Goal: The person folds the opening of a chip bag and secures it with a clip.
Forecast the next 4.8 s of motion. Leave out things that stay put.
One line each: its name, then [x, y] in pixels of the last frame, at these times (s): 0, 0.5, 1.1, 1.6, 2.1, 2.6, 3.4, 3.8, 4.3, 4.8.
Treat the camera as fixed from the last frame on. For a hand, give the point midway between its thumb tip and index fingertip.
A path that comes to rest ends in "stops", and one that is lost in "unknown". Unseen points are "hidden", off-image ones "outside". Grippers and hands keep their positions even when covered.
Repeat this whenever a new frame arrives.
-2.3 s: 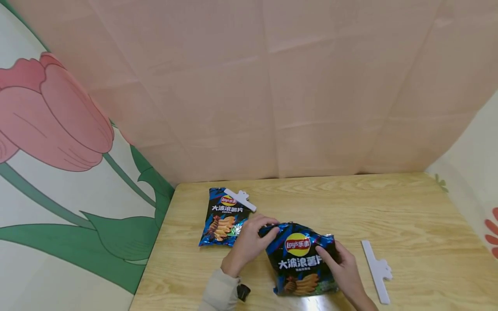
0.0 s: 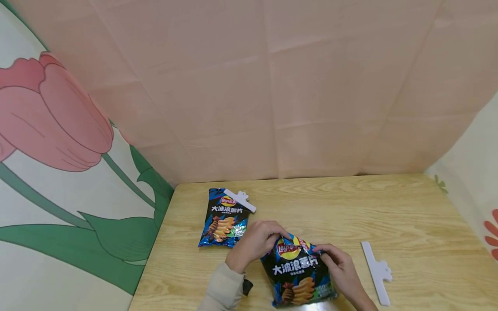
right hand: [326, 251] [323, 246] [322, 248] [323, 248] [317, 246] [316, 247] [321, 250] [321, 249] [322, 251] [325, 250]

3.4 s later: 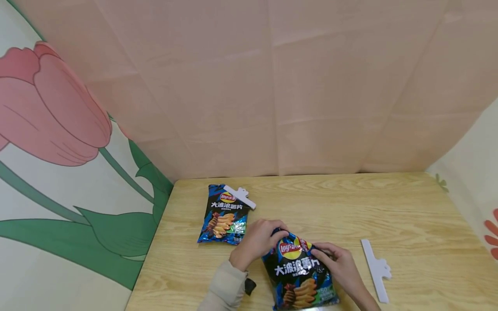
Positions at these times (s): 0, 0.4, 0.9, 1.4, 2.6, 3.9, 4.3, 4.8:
right hand: [321, 247] [322, 247] [322, 249] [326, 248] [355, 252] [380, 257] [385, 259] [388, 261]

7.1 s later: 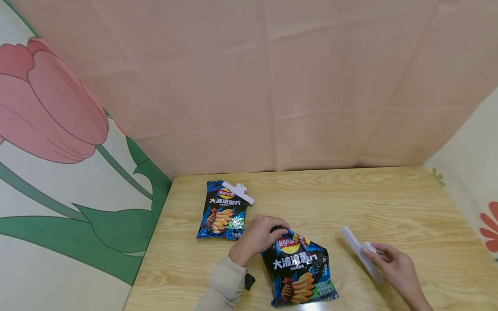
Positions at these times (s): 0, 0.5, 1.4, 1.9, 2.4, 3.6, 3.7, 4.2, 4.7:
white plastic bag clip: [364, 255] [356, 253] [344, 255] [337, 254] [329, 251] [321, 248] [319, 248] [312, 244] [310, 243]
right hand: [378, 248] [368, 247] [355, 249] [348, 249] [340, 246] [330, 241] [330, 240] [325, 238] [321, 235]

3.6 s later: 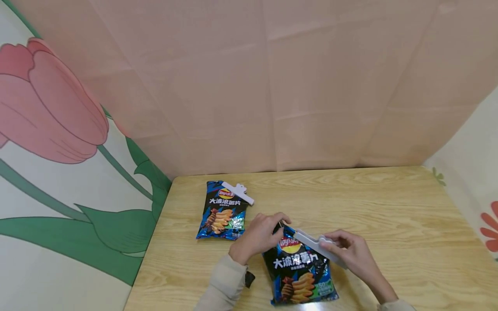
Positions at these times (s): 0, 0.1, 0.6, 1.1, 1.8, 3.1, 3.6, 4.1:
black and blue Lay's chip bag: [298, 264] [299, 264] [299, 263] [299, 263] [300, 263] [302, 253] [307, 240] [313, 235]
white plastic bag clip: [321, 248] [319, 248] [313, 244] [310, 243] [307, 240] [309, 230] [318, 220] [324, 214]
left hand: [296, 226] [296, 226] [297, 227] [297, 225] [298, 223] [293, 211] [288, 204] [285, 201]
right hand: [331, 241] [330, 240] [325, 238] [321, 235] [318, 232] [320, 222] [328, 210] [334, 204]

